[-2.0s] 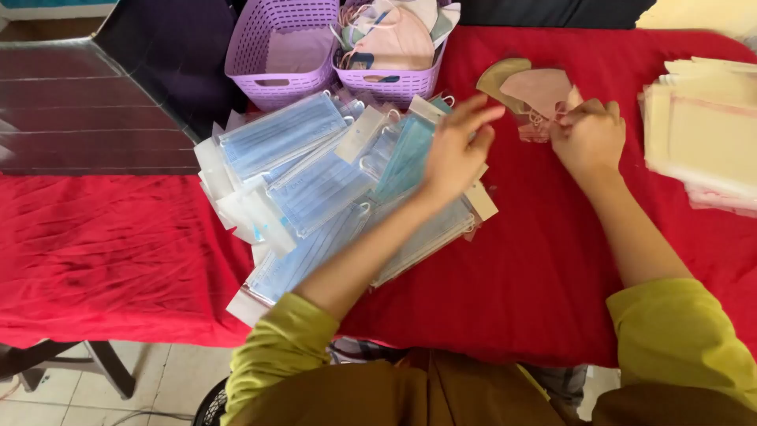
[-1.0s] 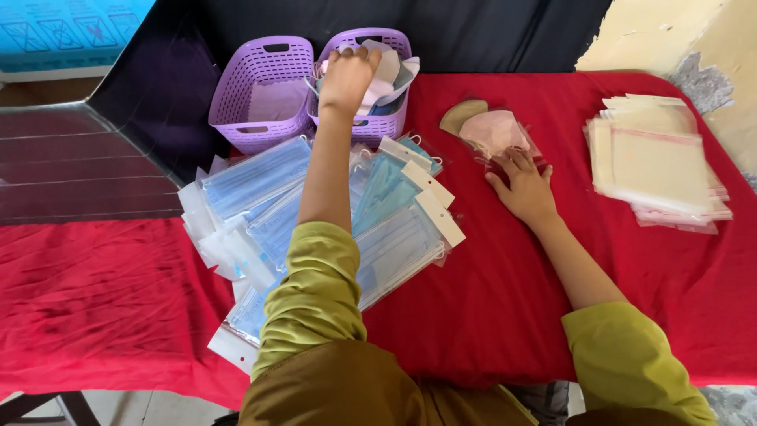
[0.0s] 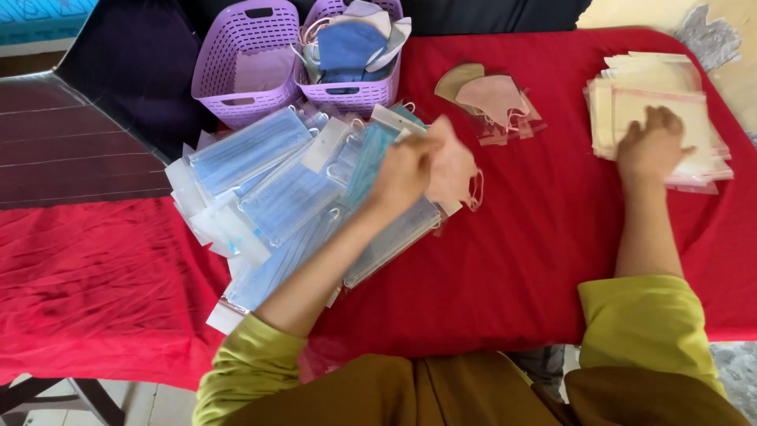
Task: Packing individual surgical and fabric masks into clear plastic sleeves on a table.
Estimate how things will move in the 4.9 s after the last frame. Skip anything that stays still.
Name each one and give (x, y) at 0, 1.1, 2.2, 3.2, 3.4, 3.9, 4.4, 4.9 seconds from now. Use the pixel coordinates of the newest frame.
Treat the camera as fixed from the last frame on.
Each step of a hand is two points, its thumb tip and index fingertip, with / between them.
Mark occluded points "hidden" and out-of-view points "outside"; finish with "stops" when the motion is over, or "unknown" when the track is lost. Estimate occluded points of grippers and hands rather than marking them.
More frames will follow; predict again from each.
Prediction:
pink fabric mask: (451, 166) (434, 190) (432, 190) (432, 190) (432, 190) (436, 219) (426, 197) (424, 205)
clear plastic sleeve: (662, 130) (463, 126) (422, 145) (416, 142) (406, 144) (402, 141) (399, 146) (403, 148)
left hand: (432, 155)/(445, 151) (418, 168)/(402, 133) (418, 165)/(406, 139) (401, 154)/(381, 126) (405, 161)/(392, 137) (377, 137)/(386, 129) stops
right hand: (638, 124)/(649, 109) (458, 165)/(461, 165) (458, 163)/(484, 123) (477, 146)/(486, 117) (439, 192)/(444, 148) (447, 215)/(445, 190) (451, 191)/(452, 197) (453, 204)/(456, 208)

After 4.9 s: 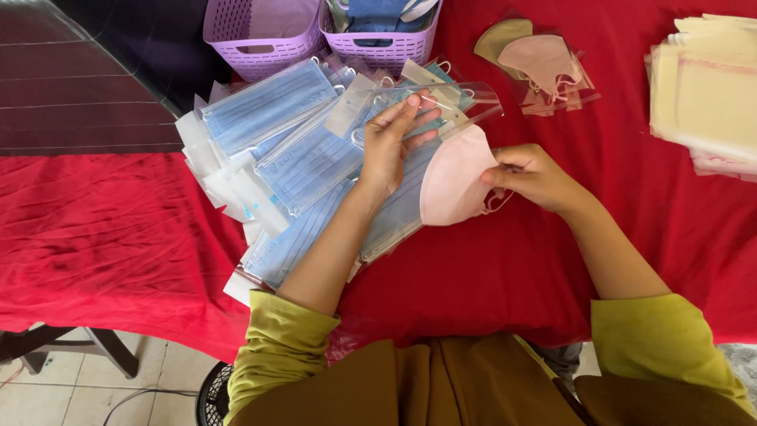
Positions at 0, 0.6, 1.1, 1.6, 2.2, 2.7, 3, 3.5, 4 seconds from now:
pink fabric mask: (457, 175) (467, 156) (474, 134) (479, 130) (483, 136) (479, 132) (481, 130) (481, 134) (491, 129)
clear plastic sleeve: (440, 109) (444, 112) (450, 106) (466, 96) (468, 88) (470, 84) (461, 99) (466, 91) (474, 91)
left hand: (416, 95)/(426, 91) (421, 97)/(432, 94) (429, 109)/(439, 95) (439, 128)/(412, 87) (465, 139)/(460, 84) (478, 158)/(443, 76) (460, 132)/(446, 82) (460, 147)/(433, 84) (488, 167)/(465, 89)
right hand: (486, 176)/(488, 180) (487, 151)/(497, 167) (496, 136)/(493, 138) (489, 140)/(490, 144) (481, 147)/(490, 146) (490, 141)/(491, 142) (492, 140)/(489, 141) (498, 133)/(494, 140) (516, 125)/(512, 124)

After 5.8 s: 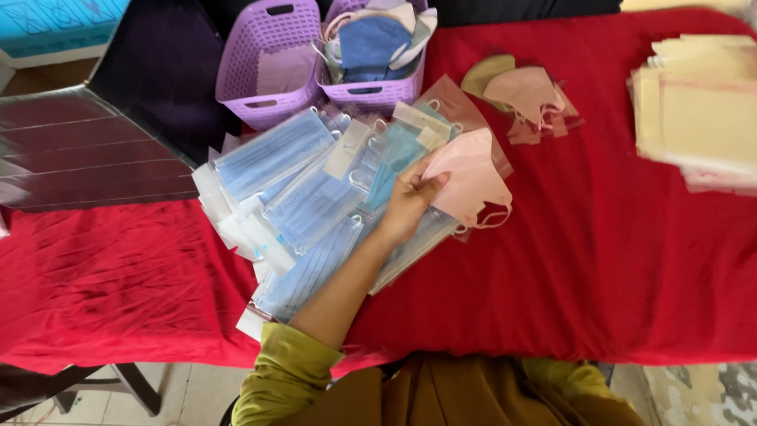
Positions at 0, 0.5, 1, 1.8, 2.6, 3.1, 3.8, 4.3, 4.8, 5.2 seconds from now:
pink fabric mask: (471, 175) (473, 179) (477, 186) (462, 164) (443, 155) (444, 159) (447, 158) (443, 163) (445, 153) (447, 161)
clear plastic sleeve: (459, 142) (461, 144) (466, 156) (457, 139) (438, 136) (437, 137) (443, 143) (436, 155) (428, 135) (430, 146)
left hand: (447, 175)/(443, 147) (457, 175)/(452, 146) (467, 181)/(462, 148) (442, 168)/(434, 134) (424, 160)/(415, 128) (430, 164)/(418, 133) (429, 161)/(417, 130) (436, 164)/(379, 129) (547, 263)/(555, 243) outside

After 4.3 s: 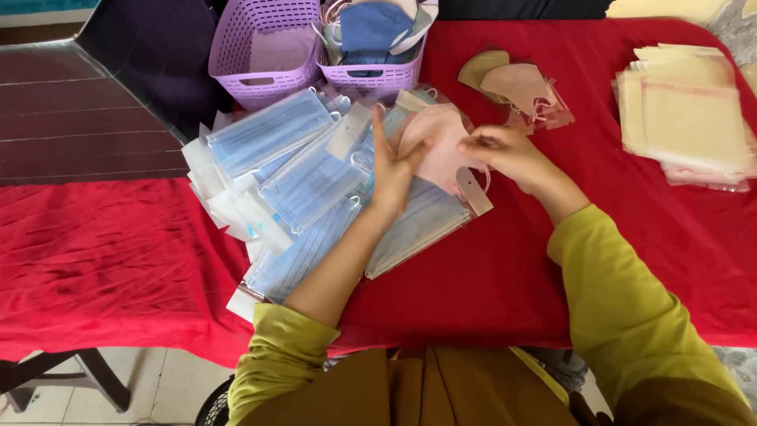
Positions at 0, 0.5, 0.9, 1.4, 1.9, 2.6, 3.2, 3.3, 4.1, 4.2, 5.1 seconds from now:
pink fabric mask: (439, 144) (437, 137) (441, 143) (467, 124) (453, 130) (456, 129) (453, 128) (455, 125) (449, 129) (449, 130) (463, 127)
clear plastic sleeve: (432, 136) (421, 118) (424, 127) (462, 90) (448, 98) (453, 104) (453, 104) (455, 101) (453, 113) (453, 114) (459, 121)
left hand: (433, 143)/(376, 108) (541, 235)/(550, 214) (643, 421)/(653, 405) (449, 144)/(388, 125) (438, 128)/(435, 117) (453, 139)/(447, 126) (463, 149)/(451, 134) (464, 150)/(451, 135) (463, 140)/(453, 134) (462, 140)/(453, 138) (468, 156)/(458, 152)
right hand: (461, 150)/(462, 145) (456, 125)/(464, 122) (450, 133)/(461, 133) (486, 120)/(492, 123) (477, 147)/(483, 147) (476, 140)/(475, 136) (475, 137)/(469, 135) (475, 136)/(468, 133) (470, 137)/(466, 140) (470, 139)/(466, 140) (486, 135)/(477, 137)

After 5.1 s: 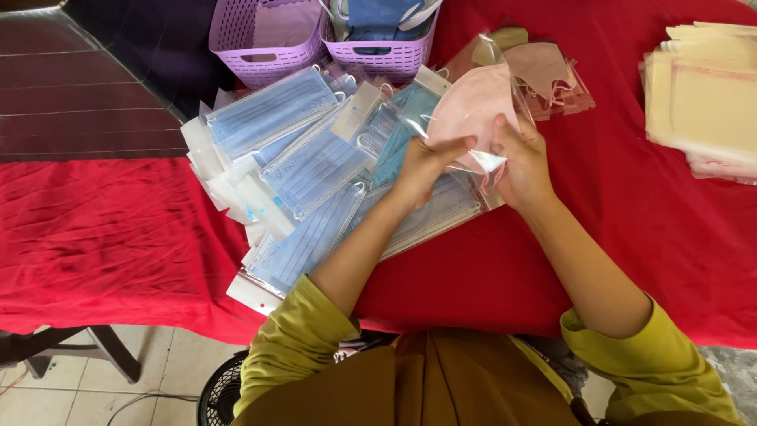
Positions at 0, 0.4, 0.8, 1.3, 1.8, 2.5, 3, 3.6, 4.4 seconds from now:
pink fabric mask: (473, 111) (478, 109) (481, 110) (478, 109) (444, 96) (510, 34) stops
clear plastic sleeve: (470, 104) (478, 105) (481, 110) (480, 112) (459, 100) (511, 40) stops
dark blue fabric mask: (382, 11) (382, 11) (382, 11) (382, 11) (382, 11) (382, 11) outside outside (441, 124)
left hand: (477, 143)/(466, 138) (486, 139)/(474, 134) (491, 150)/(482, 140) (480, 136)/(476, 131) (431, 107)/(437, 107) (453, 129)/(443, 115) (441, 124)/(437, 112) (437, 128)/(437, 119) (478, 149)/(467, 137)
right hand: (497, 120)/(488, 122) (490, 121)/(492, 120) (474, 131)/(487, 114) (484, 132)/(491, 131) (512, 106)/(506, 97) (527, 52)/(551, 23) outside/(405, 8) (418, 11)/outside (674, 85)/(698, 72)

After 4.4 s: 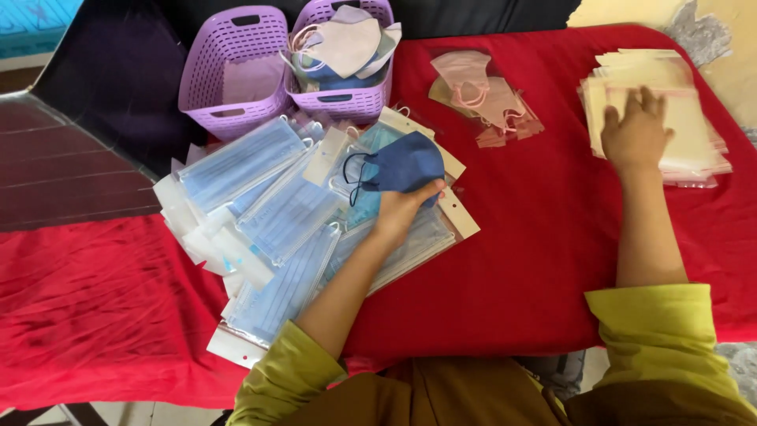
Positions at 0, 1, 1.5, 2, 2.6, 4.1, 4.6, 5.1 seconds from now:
dark blue fabric mask: (405, 163) (453, 212) (453, 212) (453, 212) (453, 212) (450, 226) (453, 228) (459, 172)
clear plastic sleeve: (656, 128) (528, 105) (452, 145) (420, 130) (444, 154) (384, 163) stops
left hand: (442, 182)/(431, 171) (415, 164)/(418, 157) (419, 167)/(377, 130) (408, 158)/(394, 142) (420, 178)/(417, 141) (388, 151)/(371, 137) stops
right hand: (607, 109)/(626, 96) (539, 124)/(540, 133) (473, 169)/(477, 167) (451, 185)/(460, 180) (483, 152)/(479, 152) (462, 198)/(459, 184) (458, 234)/(459, 191) (473, 177)/(485, 158)

